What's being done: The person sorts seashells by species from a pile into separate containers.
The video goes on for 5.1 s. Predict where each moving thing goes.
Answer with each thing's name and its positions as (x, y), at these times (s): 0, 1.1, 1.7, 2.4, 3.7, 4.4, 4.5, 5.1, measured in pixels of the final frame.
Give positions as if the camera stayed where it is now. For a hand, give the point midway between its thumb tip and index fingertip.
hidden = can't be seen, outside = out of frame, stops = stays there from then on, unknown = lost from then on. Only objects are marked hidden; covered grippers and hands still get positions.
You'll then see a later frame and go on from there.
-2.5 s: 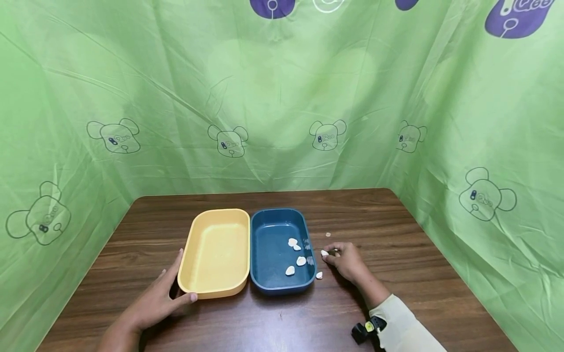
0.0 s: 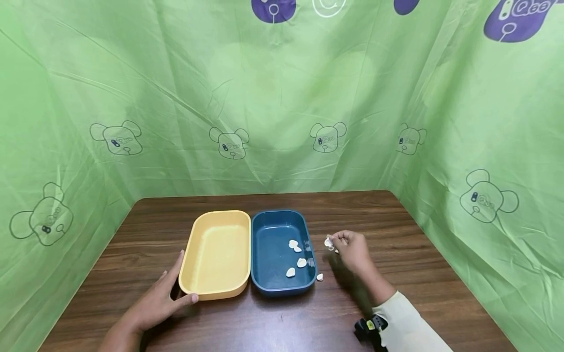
large white seashell: (328, 242) (312, 237) (307, 238) (298, 250) stops
right hand: (331, 242) (314, 237) (310, 236) (313, 235) (337, 236) (337, 244) (337, 245) (337, 252)

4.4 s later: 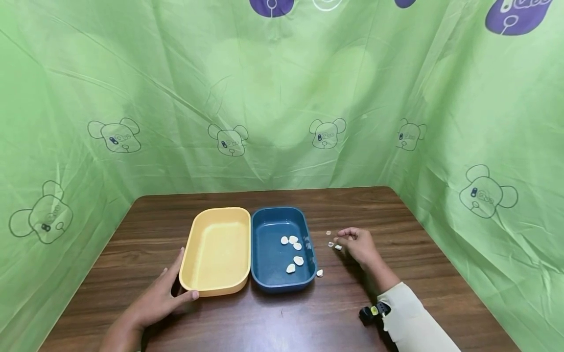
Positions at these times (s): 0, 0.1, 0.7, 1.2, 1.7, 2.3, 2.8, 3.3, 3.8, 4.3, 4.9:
small cream seashell: (338, 247) (338, 247) (338, 247) (338, 247) (338, 247) (338, 244) (338, 244) (338, 240) (336, 231) (327, 224) (310, 217)
right hand: (336, 240) (336, 241) (337, 248) (339, 249) (338, 251) (338, 249) (339, 248) (340, 244) (339, 234) (327, 227) (309, 220)

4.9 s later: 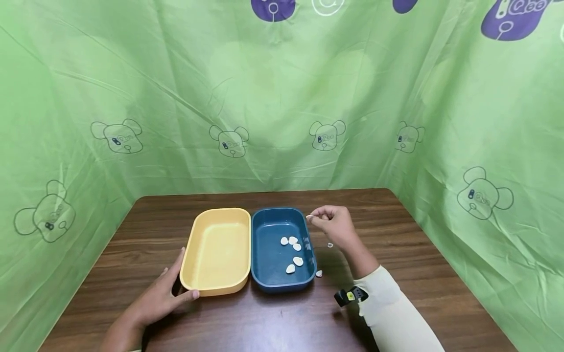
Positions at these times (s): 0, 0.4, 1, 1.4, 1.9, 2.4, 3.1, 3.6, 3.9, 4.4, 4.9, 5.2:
small cream seashell: (309, 217) (292, 222) (263, 238) (248, 247) (243, 263) (237, 280) stops
right hand: (308, 220) (291, 225) (260, 241) (245, 250) (241, 248) (255, 244) (298, 233) (318, 235) (324, 238) (330, 237) (321, 260) (319, 272)

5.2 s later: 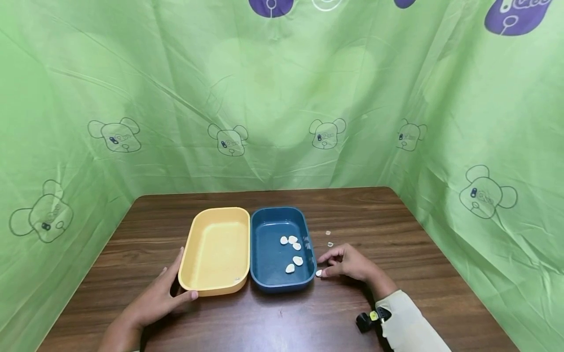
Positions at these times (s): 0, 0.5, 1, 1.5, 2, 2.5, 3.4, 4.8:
small white seashell: (319, 273) (319, 272) (319, 273) (318, 272) (322, 267) (324, 259) (327, 234) (261, 243)
right hand: (319, 272) (319, 276) (319, 278) (320, 278) (323, 272) (327, 265) (328, 240) (261, 247)

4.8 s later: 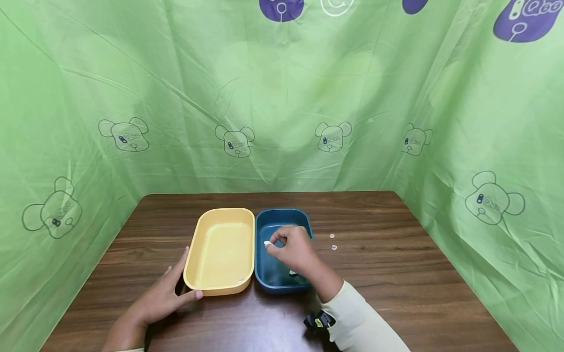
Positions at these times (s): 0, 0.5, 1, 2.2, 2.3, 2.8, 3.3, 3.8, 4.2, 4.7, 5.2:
small white seashell: (267, 243) (248, 249) (242, 274) stops
right hand: (267, 248) (247, 254) (242, 249) (270, 239) (274, 238) (298, 226) (317, 233) (319, 250) (318, 260) (317, 266) (317, 270)

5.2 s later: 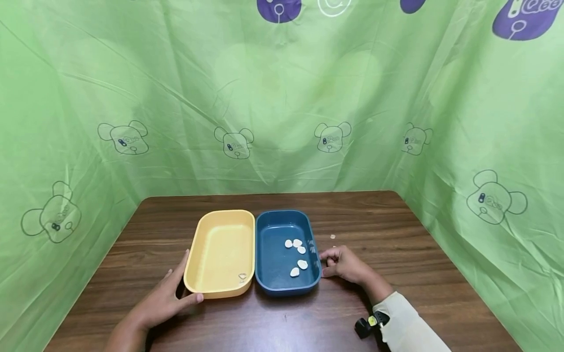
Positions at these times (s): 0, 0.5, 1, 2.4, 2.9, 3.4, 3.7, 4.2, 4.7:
small white seashell: hidden hidden hidden (325, 241) (322, 231) (309, 228) (299, 228) (278, 230) (262, 233)
right hand: (318, 271) (318, 273) (318, 271) (324, 246) (320, 236) (307, 233) (296, 233) (274, 235) (259, 238)

